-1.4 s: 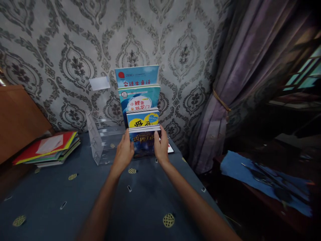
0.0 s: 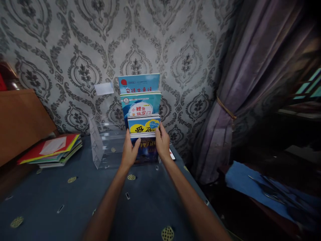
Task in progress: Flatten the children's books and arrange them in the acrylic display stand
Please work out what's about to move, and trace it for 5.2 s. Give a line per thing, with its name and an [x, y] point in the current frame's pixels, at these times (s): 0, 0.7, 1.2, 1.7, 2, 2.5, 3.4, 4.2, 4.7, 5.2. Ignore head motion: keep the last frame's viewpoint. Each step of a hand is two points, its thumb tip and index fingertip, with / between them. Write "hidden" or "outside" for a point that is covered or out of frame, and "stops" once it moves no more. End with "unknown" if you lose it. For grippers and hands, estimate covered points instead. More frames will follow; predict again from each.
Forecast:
left hand: [140, 137]/[129, 126] [138, 141]/[130, 130] [139, 141]/[130, 130] [139, 141]/[132, 130] [140, 142]/[132, 130] [140, 142]/[131, 130] [139, 133]/[130, 119] [133, 112]/[126, 100] unknown
right hand: [156, 127]/[156, 119] [159, 133]/[157, 127] [159, 133]/[157, 126] [160, 133]/[156, 127] [160, 132]/[156, 126] [163, 130]/[159, 125] [162, 123]/[157, 118] [156, 104]/[156, 102] [158, 99]/[153, 98] [156, 86]/[151, 90]

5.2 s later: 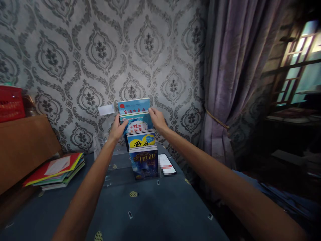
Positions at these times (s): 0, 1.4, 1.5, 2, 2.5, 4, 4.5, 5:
left hand: [128, 120]/[126, 112] [119, 136]/[117, 130] [121, 149]/[119, 143] [131, 184]/[129, 177] [131, 185]/[130, 178] [137, 189]/[136, 181] [136, 190]/[136, 182] [132, 184]/[132, 172]
right hand: [148, 108]/[145, 110] [161, 122]/[156, 123] [164, 135]/[158, 136] [162, 177]/[158, 171] [158, 181]/[155, 174] [157, 190]/[151, 186] [153, 192]/[148, 190] [160, 184]/[157, 181]

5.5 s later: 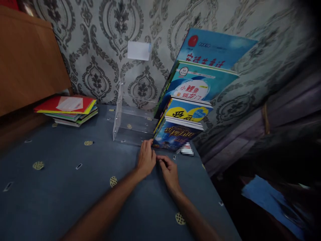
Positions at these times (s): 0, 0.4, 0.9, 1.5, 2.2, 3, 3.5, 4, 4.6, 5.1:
left hand: [151, 151]/[155, 141] [152, 153]/[156, 143] [152, 152]/[155, 143] [139, 142]/[143, 133] [75, 109]/[67, 104] [79, 112]/[75, 112] unknown

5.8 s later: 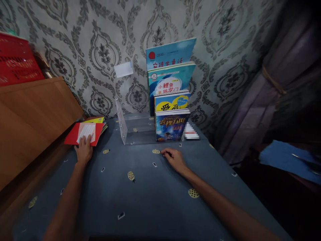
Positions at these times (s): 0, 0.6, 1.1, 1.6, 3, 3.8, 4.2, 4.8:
red booklet with pink and white cover panel: [85, 133] [85, 138] [87, 143] [97, 154] [112, 167] [148, 171] stops
left hand: [91, 144]/[89, 136] [93, 149]/[92, 142] [93, 154]/[94, 147] [105, 160]/[103, 154] [105, 162]/[100, 157] [137, 166]/[137, 161] [147, 168]/[148, 159] [134, 162]/[133, 157]
right hand: [165, 153]/[159, 154] [165, 153]/[160, 154] [165, 153]/[160, 154] [165, 153]/[159, 154] [164, 154]/[158, 155] [157, 165]/[150, 161] [154, 169]/[147, 159] [153, 169]/[148, 160]

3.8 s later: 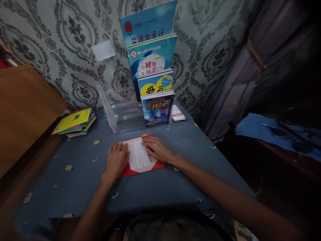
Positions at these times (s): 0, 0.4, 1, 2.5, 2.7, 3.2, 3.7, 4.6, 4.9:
left hand: [127, 151]/[127, 147] [137, 152]/[138, 144] [125, 149]/[123, 144] [125, 173]/[127, 158] [117, 163]/[119, 154] [118, 146]/[119, 146] [122, 143]/[122, 139] stops
right hand: [146, 148]/[140, 146] [143, 152]/[137, 144] [143, 152]/[137, 144] [148, 143]/[147, 141] [149, 144]/[153, 148] [146, 150]/[149, 154] [146, 150]/[149, 153] [144, 145]/[145, 148] [131, 143]/[123, 138]

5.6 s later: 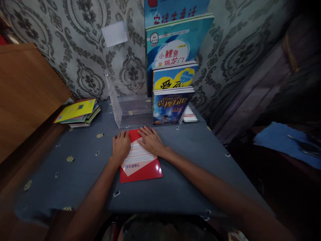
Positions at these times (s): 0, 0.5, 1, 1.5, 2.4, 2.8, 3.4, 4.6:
left hand: [128, 137]/[129, 135] [128, 137]/[130, 134] [128, 137]/[129, 134] [128, 138]/[129, 134] [128, 138]/[129, 132] [125, 135]/[124, 132] [118, 135]/[117, 137] [126, 138]/[125, 134]
right hand: [138, 140]/[137, 132] [142, 140]/[141, 132] [143, 146]/[142, 136] [144, 166]/[140, 152] [141, 188]/[132, 170] [147, 182]/[139, 168] [160, 155]/[155, 149] [148, 143]/[145, 136]

